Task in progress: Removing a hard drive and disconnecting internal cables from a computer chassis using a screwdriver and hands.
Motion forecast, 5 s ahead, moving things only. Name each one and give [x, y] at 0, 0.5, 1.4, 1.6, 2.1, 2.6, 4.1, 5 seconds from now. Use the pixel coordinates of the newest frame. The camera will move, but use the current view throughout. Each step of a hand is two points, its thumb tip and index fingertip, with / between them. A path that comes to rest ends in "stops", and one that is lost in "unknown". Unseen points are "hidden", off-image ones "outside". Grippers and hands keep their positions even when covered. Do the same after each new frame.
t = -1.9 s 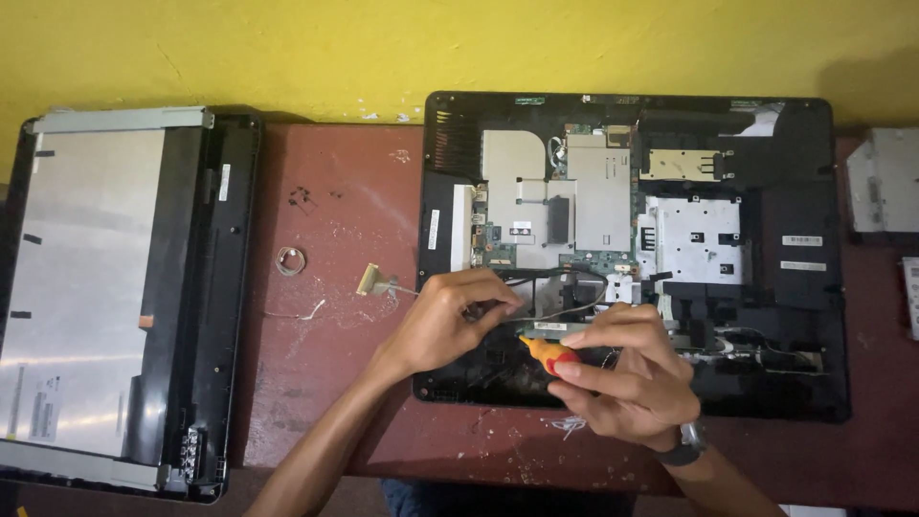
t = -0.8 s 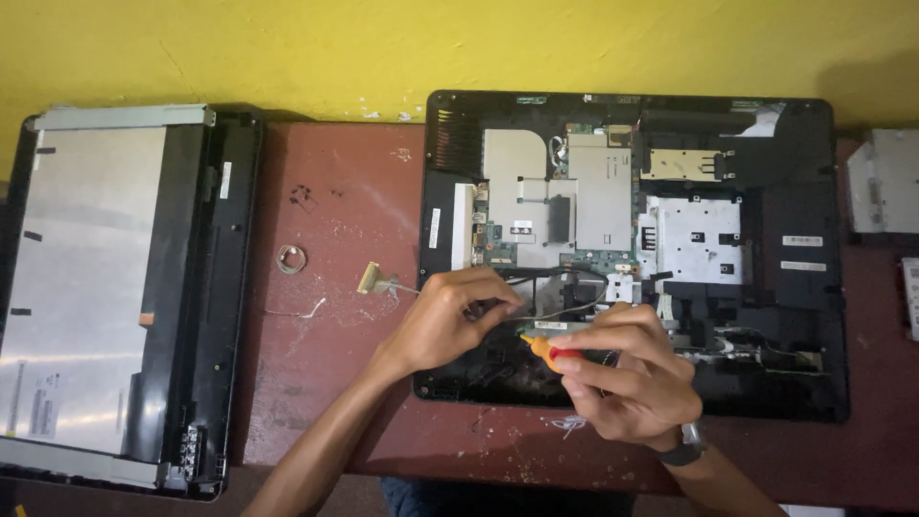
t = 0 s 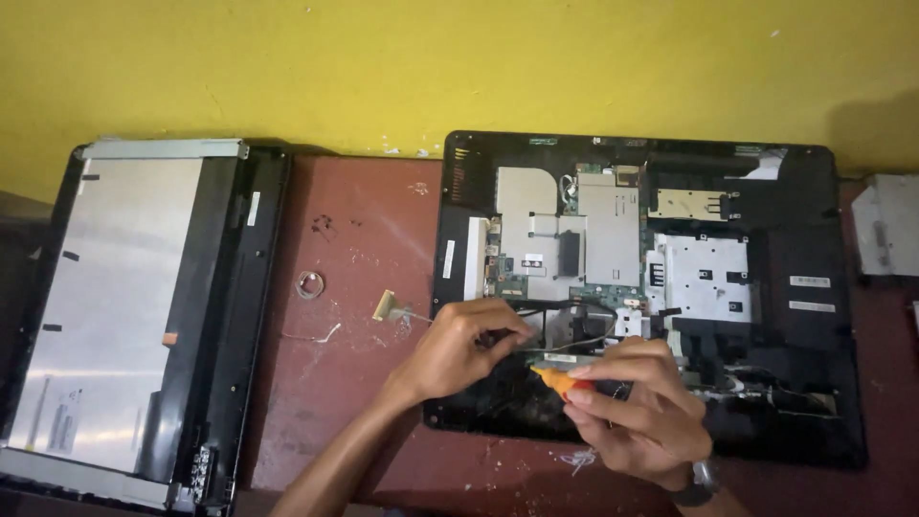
orange screwdriver with red cap: [561, 383] [559, 389] [557, 380] [560, 386] [560, 387] [560, 385] [651, 345] [636, 364]
right hand: [569, 406]/[573, 396] [568, 408]/[570, 402] [579, 397]/[576, 386] [565, 407]/[575, 399] [560, 418]/[574, 400] [561, 409]/[569, 394] [679, 355]/[721, 342] [591, 371]/[591, 366]

